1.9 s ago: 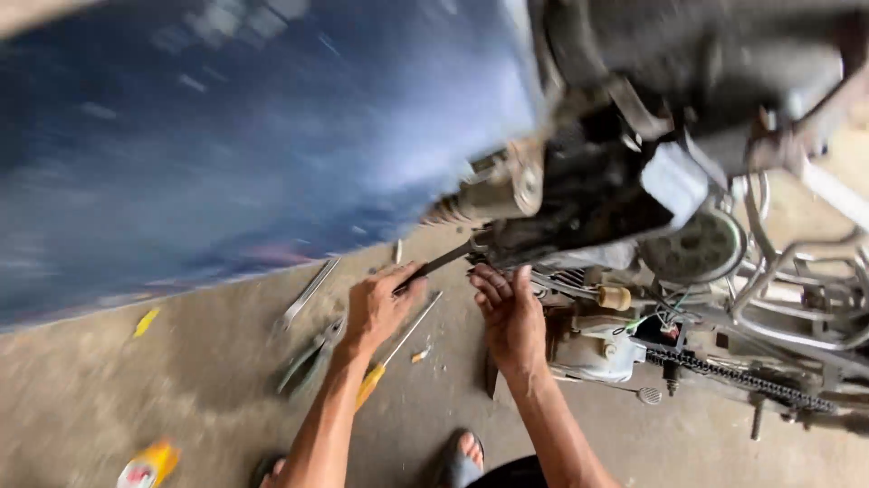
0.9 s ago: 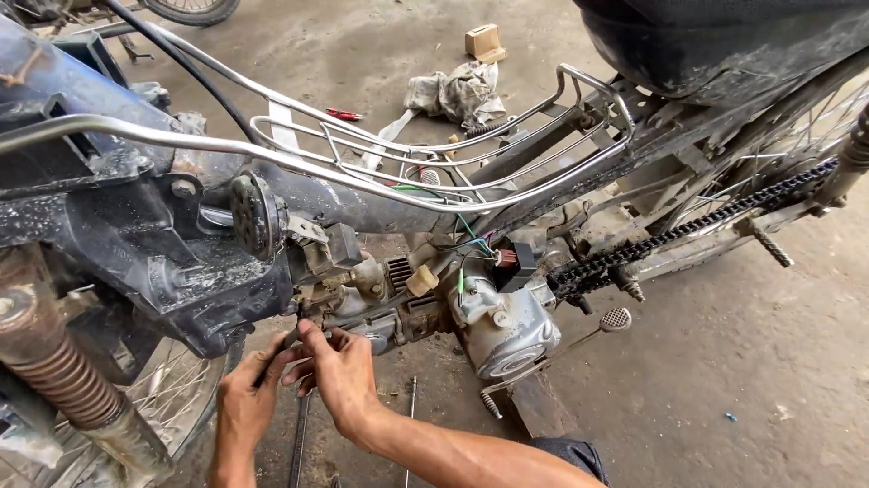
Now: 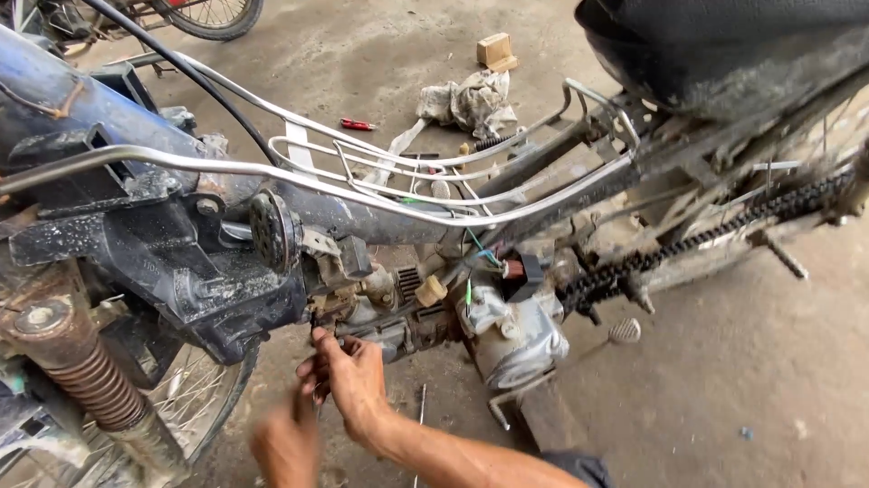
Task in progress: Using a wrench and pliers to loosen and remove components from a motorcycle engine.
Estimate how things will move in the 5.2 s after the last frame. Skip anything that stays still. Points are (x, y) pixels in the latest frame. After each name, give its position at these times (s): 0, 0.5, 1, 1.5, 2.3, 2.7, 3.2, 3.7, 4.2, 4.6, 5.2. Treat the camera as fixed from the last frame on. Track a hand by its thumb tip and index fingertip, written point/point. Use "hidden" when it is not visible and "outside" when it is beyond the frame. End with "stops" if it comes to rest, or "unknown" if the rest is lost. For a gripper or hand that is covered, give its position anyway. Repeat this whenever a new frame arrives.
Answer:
long ring wrench: (300, 393) (287, 403) (281, 336) (296, 380) (291, 344) (288, 391) (283, 352) (295, 387) (311, 430) hidden hidden
left hand: (307, 388)/(310, 394) (296, 404)/(299, 410) (275, 345)/(279, 325) (295, 382)/(299, 359) (288, 359)/(295, 334) (292, 402)/(288, 383) (281, 364)/(282, 372) (290, 410)/(291, 400) (338, 434)/(317, 430) (337, 322)/(341, 337) (336, 328)/(332, 337)

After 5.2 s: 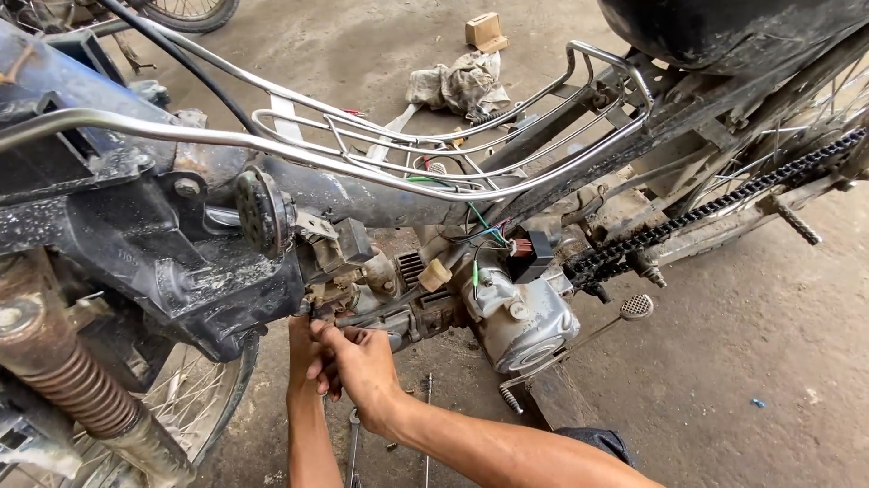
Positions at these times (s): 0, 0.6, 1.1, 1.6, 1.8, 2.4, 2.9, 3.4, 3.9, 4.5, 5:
long ring wrench: hidden hidden hidden hidden hidden (316, 431) (317, 439) (313, 458) stops
carburetor with fuel hose: (329, 319) (329, 317) (329, 315) (333, 321) (332, 321) (322, 326) (310, 332) (320, 331) (313, 336) (308, 342) (324, 335)
left hand: (332, 324)/(328, 333) (344, 315)/(348, 320) (349, 320)/(353, 323) (348, 326)/(338, 337) (344, 325)/(333, 346) (311, 445)/(326, 461) (319, 459)/(313, 483) (194, 353)/(236, 388) (172, 366)/(222, 383) (164, 354)/(225, 369) (195, 322)/(257, 340)

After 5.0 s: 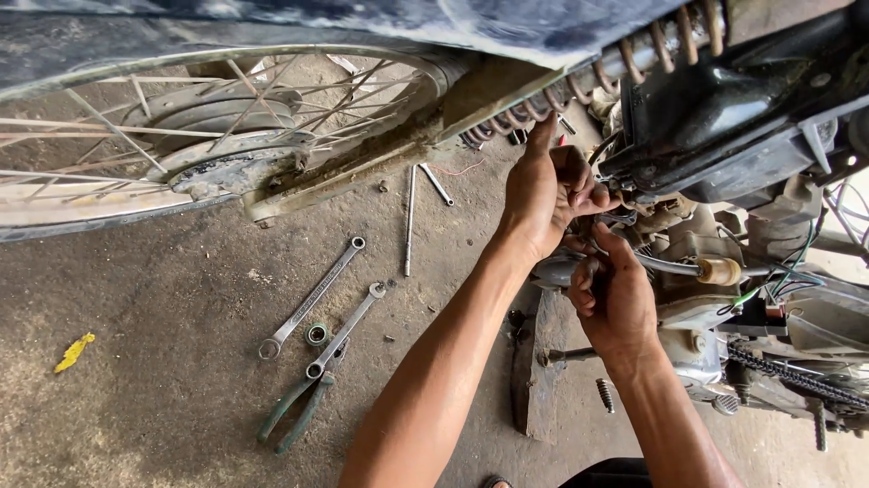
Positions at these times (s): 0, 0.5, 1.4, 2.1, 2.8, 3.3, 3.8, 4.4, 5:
carburetor with fuel hose: (597, 230) (595, 224) (601, 224) (581, 232) (588, 270) (584, 280) (580, 290) (599, 294) (606, 308)
round metal valve cap: (316, 333) (316, 333) (316, 333) (316, 333) (316, 333) (316, 333) (321, 332) (574, 207) (559, 211)
left hand: (540, 105)/(580, 182) (553, 119)/(588, 178) (578, 117)/(592, 169) (508, 154)/(520, 183) (532, 249)/(531, 245) (311, 322)/(302, 307) (323, 343)/(320, 319) (581, 228)/(560, 189) (589, 231)/(537, 201)
right hand: (602, 222)/(567, 239) (608, 230)/(570, 243) (612, 228)/(571, 239) (605, 261)/(570, 295) (595, 305)/(606, 355) (598, 319)/(606, 372) (597, 326)/(581, 357) (610, 327)/(585, 354) (618, 337)/(603, 371)

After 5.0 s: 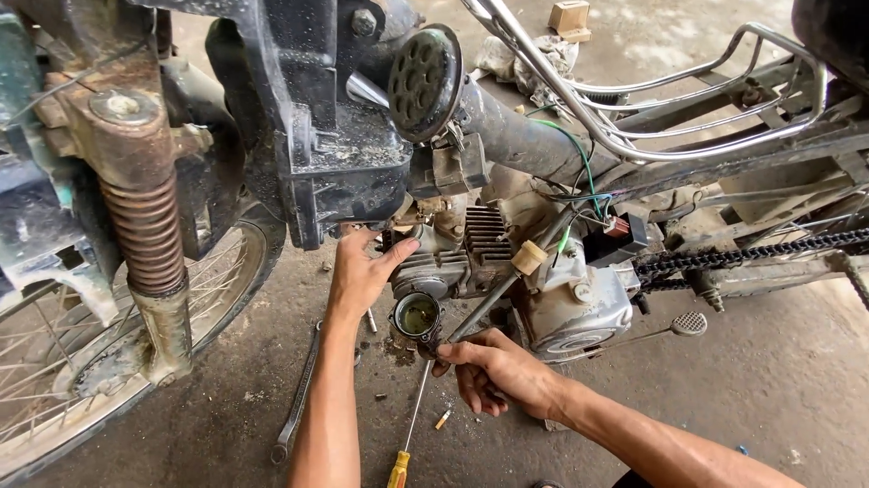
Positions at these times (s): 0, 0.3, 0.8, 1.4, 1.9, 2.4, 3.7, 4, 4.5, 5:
carburetor with fuel hose: (418, 323) (418, 321) (417, 320) (417, 318) (416, 318) (417, 319) (414, 301) (432, 266) (556, 201) (700, 113)
left hand: (414, 245)/(376, 238) (414, 250)/(367, 262) (418, 244)/(377, 262) (413, 252)/(377, 256) (421, 241)/(384, 255) (421, 245)/(383, 255) (403, 346)/(375, 282) (411, 299)/(376, 235) (537, 212)/(529, 165) (690, 96)/(679, 104)
right hand: (437, 346)/(443, 383) (437, 345)/(437, 380) (436, 344)/(437, 377) (436, 342)/(437, 378) (435, 345)/(435, 377) (437, 349)/(430, 377) (431, 356)/(418, 398) (524, 358)/(516, 316) (665, 253)/(666, 190) (754, 244)/(755, 189)

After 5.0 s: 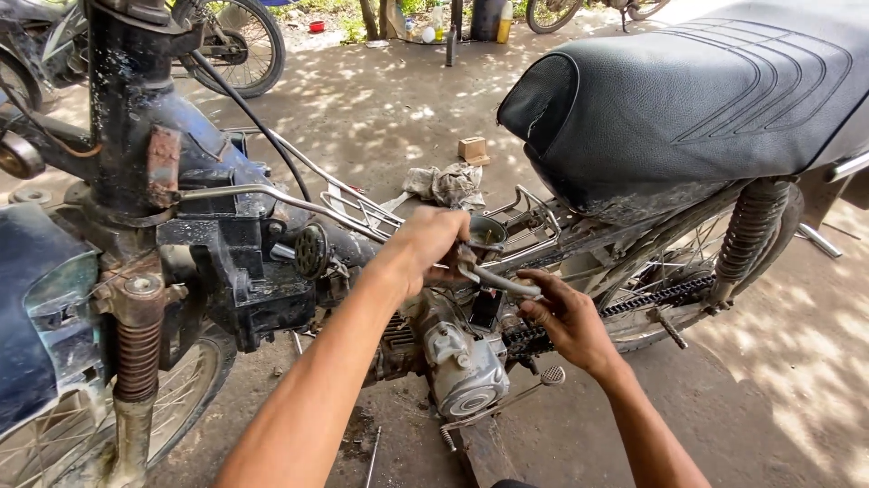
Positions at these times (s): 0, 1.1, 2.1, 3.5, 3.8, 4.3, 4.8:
carburetor with fuel hose: (475, 241) (487, 238) (483, 236) (460, 232) stops
round metal valve cap: hidden hidden hidden hidden hidden (352, 340) (318, 346)
left hand: (467, 234)/(472, 235) (490, 221)/(498, 224) (488, 213)/(490, 209) (436, 205)/(466, 211) (470, 189)/(474, 171) (326, 434)/(335, 425) (317, 344)/(317, 337)
right hand: (526, 307)/(521, 276) (506, 269)/(531, 237) (482, 246)/(503, 220) (520, 287)/(527, 269) (537, 320)/(547, 301) (452, 392)/(453, 393) (338, 339)/(345, 331)

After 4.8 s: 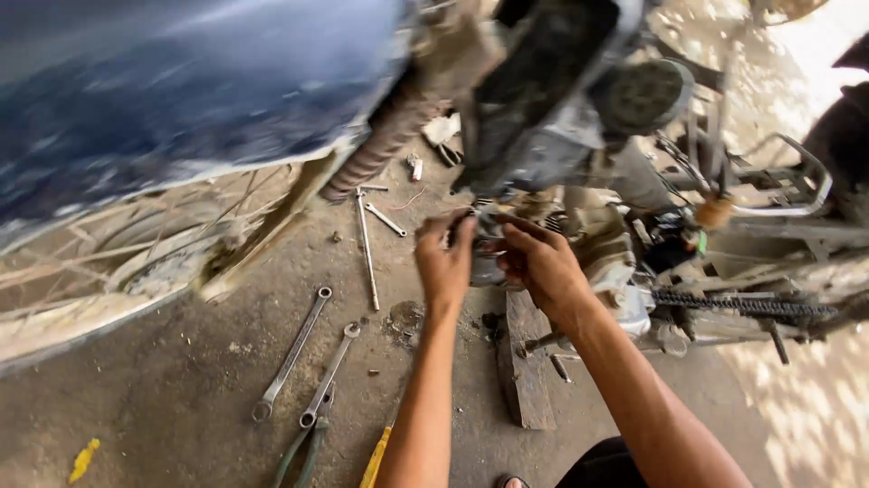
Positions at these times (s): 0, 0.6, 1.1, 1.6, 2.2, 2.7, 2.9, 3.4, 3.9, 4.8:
green-handled pliers: (304, 445) (304, 445) (304, 445) (308, 418) (340, 385) (463, 284) (464, 278) (478, 268) (488, 266) (475, 266)
left hand: (471, 222)/(467, 214) (495, 203)/(490, 200) (492, 204)/(494, 192) (323, 421)/(292, 394) (331, 420)/(316, 413) (489, 310)/(491, 310) (490, 301)/(498, 296) (509, 298)/(514, 288) (524, 299)/(525, 288) (512, 304)/(506, 301)
right hand: (504, 225)/(496, 220) (518, 223)/(506, 208) (517, 222)/(506, 213) (505, 218)/(506, 214) (516, 219)/(509, 212) (531, 227)/(507, 212) (526, 228)/(498, 215) (530, 224)/(507, 211) (531, 225)/(504, 214) (532, 222)/(509, 208)

